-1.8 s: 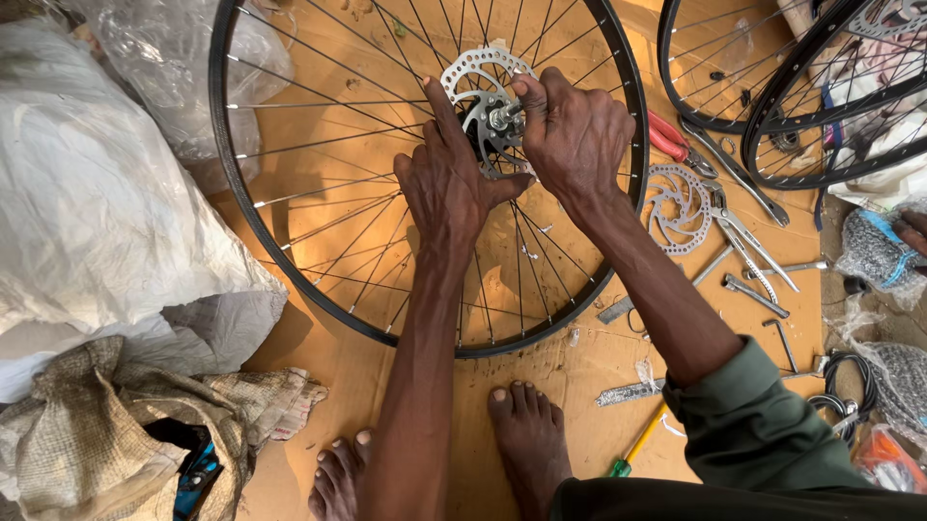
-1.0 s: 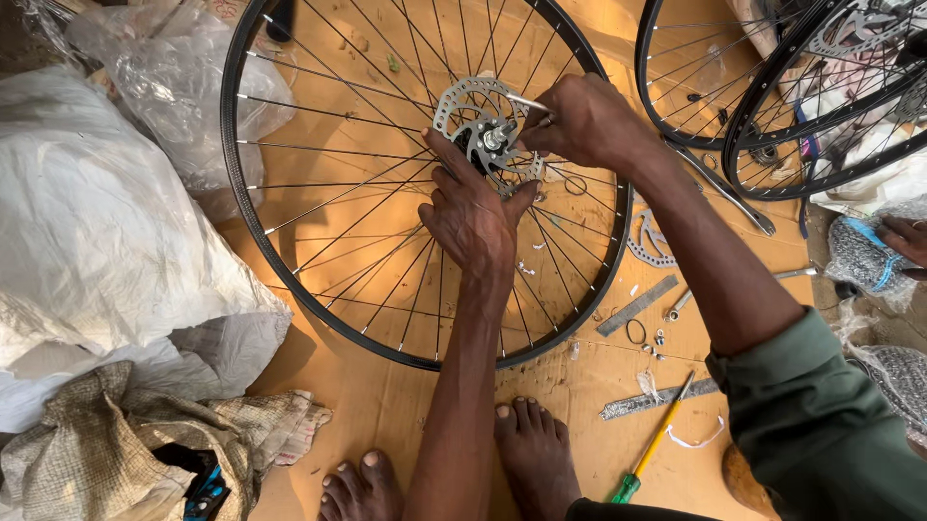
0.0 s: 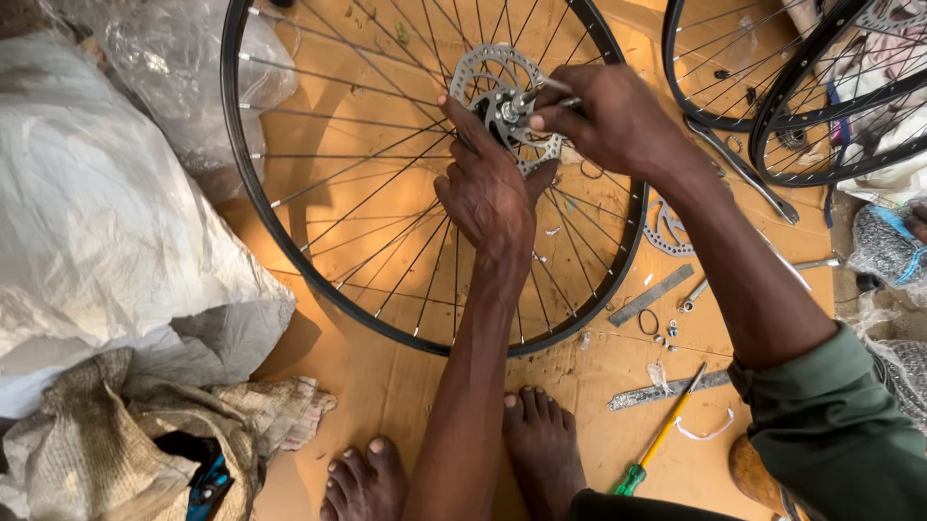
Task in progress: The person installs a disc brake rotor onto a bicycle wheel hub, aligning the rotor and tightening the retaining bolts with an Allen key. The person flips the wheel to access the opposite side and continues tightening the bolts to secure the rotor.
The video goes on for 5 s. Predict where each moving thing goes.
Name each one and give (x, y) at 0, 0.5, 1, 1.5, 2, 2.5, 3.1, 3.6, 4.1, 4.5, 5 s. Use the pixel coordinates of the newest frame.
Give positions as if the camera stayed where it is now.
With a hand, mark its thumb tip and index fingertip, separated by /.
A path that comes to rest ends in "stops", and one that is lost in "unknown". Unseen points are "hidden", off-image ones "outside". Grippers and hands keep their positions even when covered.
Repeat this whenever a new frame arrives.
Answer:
silver T-handle Allen wrench: (550, 91) (545, 85) (531, 89) (516, 94) (537, 64) (516, 83) (515, 92) (531, 66) (544, 66) (543, 74) (561, 75)
left hand: (560, 170)/(440, 105) (559, 170)/(438, 110) (556, 181)/(439, 111) (558, 170)/(445, 167) (551, 161)/(464, 181) (485, 58)/(451, 42) (460, 100)/(437, 99) (468, 99)/(446, 99) (474, 72)/(447, 52) (473, 77)/(446, 51) (470, 81)/(448, 55)
right hand: (531, 124)/(542, 107) (552, 100)/(555, 98) (543, 95)/(541, 78) (523, 98)/(558, 119) (548, 64)/(563, 104) (527, 92)/(558, 113) (521, 91)/(555, 106) (540, 63)/(561, 105) (544, 108)/(539, 102) (543, 109)/(540, 116) (585, 82)/(589, 68)

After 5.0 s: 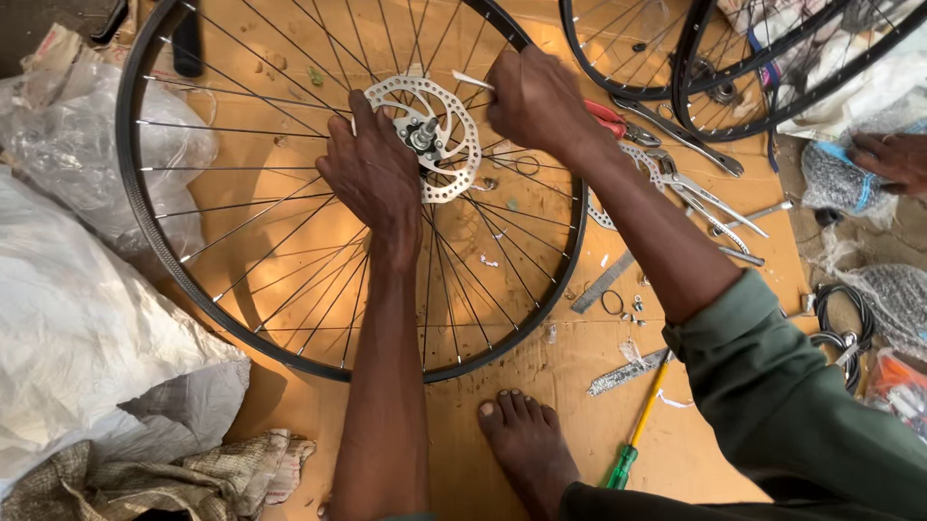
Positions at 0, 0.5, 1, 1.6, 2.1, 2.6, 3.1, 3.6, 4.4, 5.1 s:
black spoked bicycle wheel with brake rotor: (369, 152) (355, 154) (363, 163) (364, 165) (366, 166) (364, 166) (362, 163) (352, 169) (373, 163) (759, 44)
silver disc brake rotor: (603, 207) (603, 207) (603, 207) (603, 207) (603, 207) (617, 221) (643, 365) (654, 397) stops
silver T-handle Allen wrench: (475, 82) (536, 318) (607, 430) stops
red-handled pliers: (616, 123) (616, 123) (616, 123) (597, 106) (605, 107) (592, 164) (606, 312) (617, 352) stops
flat grey multi-size spanner: (681, 136) (681, 136) (681, 136) (708, 150) (705, 165) (702, 183) (691, 237) (671, 278) stops
silver slip-joint pliers: (704, 200) (704, 200) (704, 200) hidden hidden (731, 214) (721, 239) (710, 254) stops
left hand: (383, 110)/(355, 90) (373, 105)/(352, 87) (333, 107)/(330, 96) (332, 93)/(327, 94) (333, 95)/(326, 93) (333, 97)/(327, 96) (315, 75)/(284, 79) (113, 182)/(127, 207) (161, 218)/(142, 202) unknown
right hand: (496, 86)/(497, 72) (555, 331)/(552, 324) (488, 443)/(483, 417) (491, 438)/(490, 422) (493, 446)/(489, 422) (492, 446)/(488, 425) (493, 445)/(486, 417) (487, 433)/(484, 413) (543, 277)/(546, 266) (766, 146)/(772, 137)

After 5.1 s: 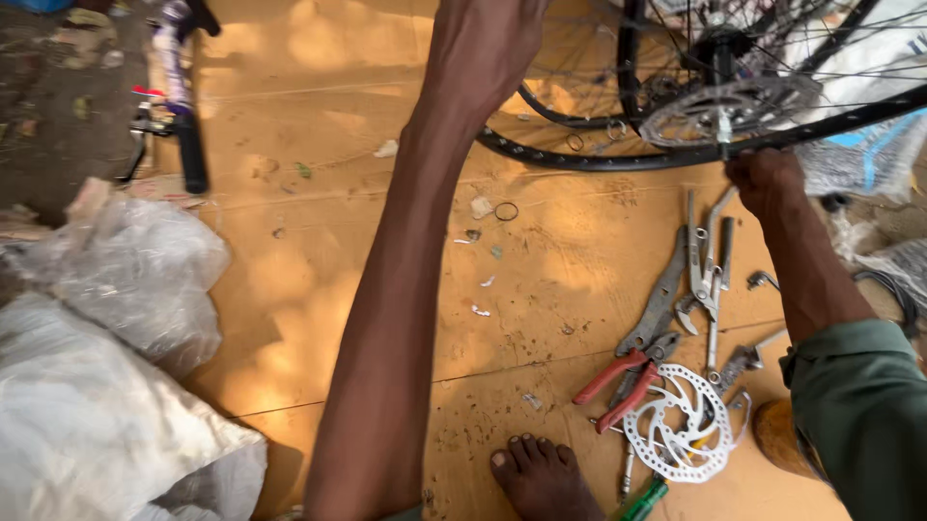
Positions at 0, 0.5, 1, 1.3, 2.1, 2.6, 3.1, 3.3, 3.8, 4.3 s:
black spoked bicycle wheel with brake rotor: (710, 58) (698, 49) (677, 34) stops
black spoked bicycle wheel with black hub: hidden hidden (843, 190) (747, 227) (327, 161) (327, 233) (318, 284) (309, 271) (320, 220) (326, 232)
right hand: (742, 149)/(747, 139) (860, 253)/(880, 226) (505, 472)/(505, 458) (515, 472)/(510, 454) (526, 365)/(522, 335) (573, 189)/(551, 210) (516, 192)/(510, 203) (564, 214)/(559, 210) (735, 307)/(727, 301) (672, 424)/(684, 369)

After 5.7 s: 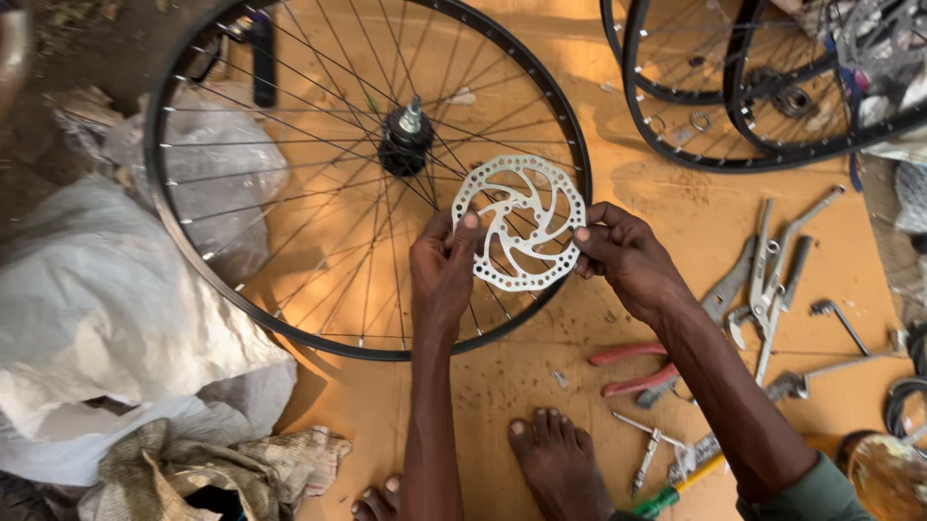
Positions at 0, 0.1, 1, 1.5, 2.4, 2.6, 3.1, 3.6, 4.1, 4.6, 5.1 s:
silver disc brake rotor: (519, 223) (501, 169) (386, 143) (440, 212) stops
red-handled pliers: (640, 368) (640, 368) (640, 368) (640, 368) (653, 361) (661, 261) (649, 233) stops
flat grey multi-size spanner: (723, 294) (723, 294) (723, 294) (723, 294) (723, 294) (723, 294) (713, 306) (714, 308) (716, 295) (684, 256) (684, 256)
left hand: (467, 211)/(465, 205) (416, 197)/(382, 185) (411, 228)/(387, 222) (412, 238)/(382, 230) (404, 247)/(384, 230) (404, 245)/(383, 229) (441, 249)/(419, 241) (551, 260)/(562, 295) (464, 236)/(457, 272) stops
right hand: (576, 226)/(572, 228) (554, 192)/(553, 195) (462, 185)/(461, 194) (778, 322)/(783, 316) (674, 374)/(663, 333) (687, 301)/(707, 268) (655, 368)/(654, 358) (678, 329)/(719, 320) (693, 316)/(724, 301) (840, 360)/(775, 335) (794, 373)/(789, 354)

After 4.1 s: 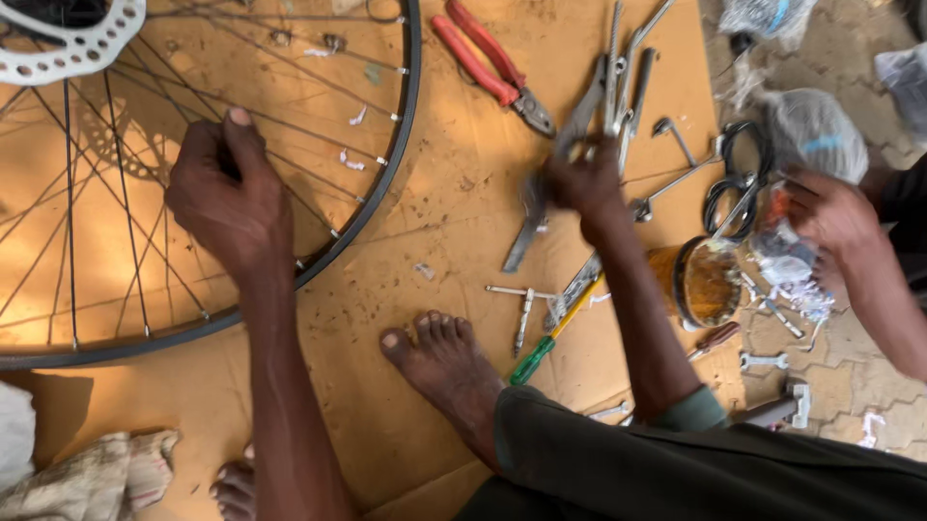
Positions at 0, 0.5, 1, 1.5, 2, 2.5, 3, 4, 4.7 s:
silver disc brake rotor: (51, 26) (51, 26) (51, 26) (51, 26) (51, 26) (51, 26) (51, 26) (51, 26) outside
flat grey multi-size spanner: (568, 130) (529, 75) stops
small rotor bolts: hidden hidden hidden (259, 160) (355, 181) (422, 196) (398, 162) hidden hidden
left hand: (230, 104)/(242, 162) (229, 105)/(250, 156) (227, 109)/(248, 154) (210, 98)/(275, 119) (361, 115)/(415, 156) (404, 144)/(455, 169) (311, 118)/(418, 104) (435, 138)/(425, 89) outside
right hand: (545, 159)/(573, 135) (667, 174)/(617, 162) (636, 197)/(631, 179) (598, 243)/(596, 231) (553, 217)/(553, 204) (486, 222)/(482, 203) (558, 299)/(547, 299) (446, 102)/(431, 109) outside

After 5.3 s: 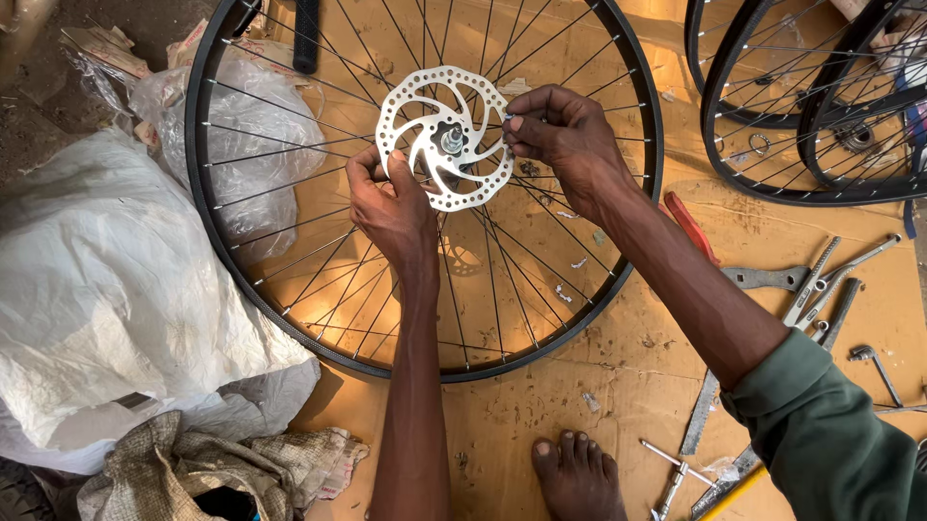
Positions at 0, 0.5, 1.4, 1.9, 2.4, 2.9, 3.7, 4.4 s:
left hand: (394, 152)/(390, 154) (390, 152)/(377, 158) (426, 183)/(435, 196) (433, 182)/(443, 195) (432, 181)/(440, 194) (431, 185)/(440, 199) (428, 179)/(440, 192) (430, 179)/(441, 191)
right hand: (513, 124)/(512, 115) (509, 126)/(508, 117) (513, 110)/(510, 104) (514, 108)/(512, 100) (494, 120)/(487, 115) (483, 127)/(476, 120) (474, 130)/(476, 116) (471, 128)/(475, 116)

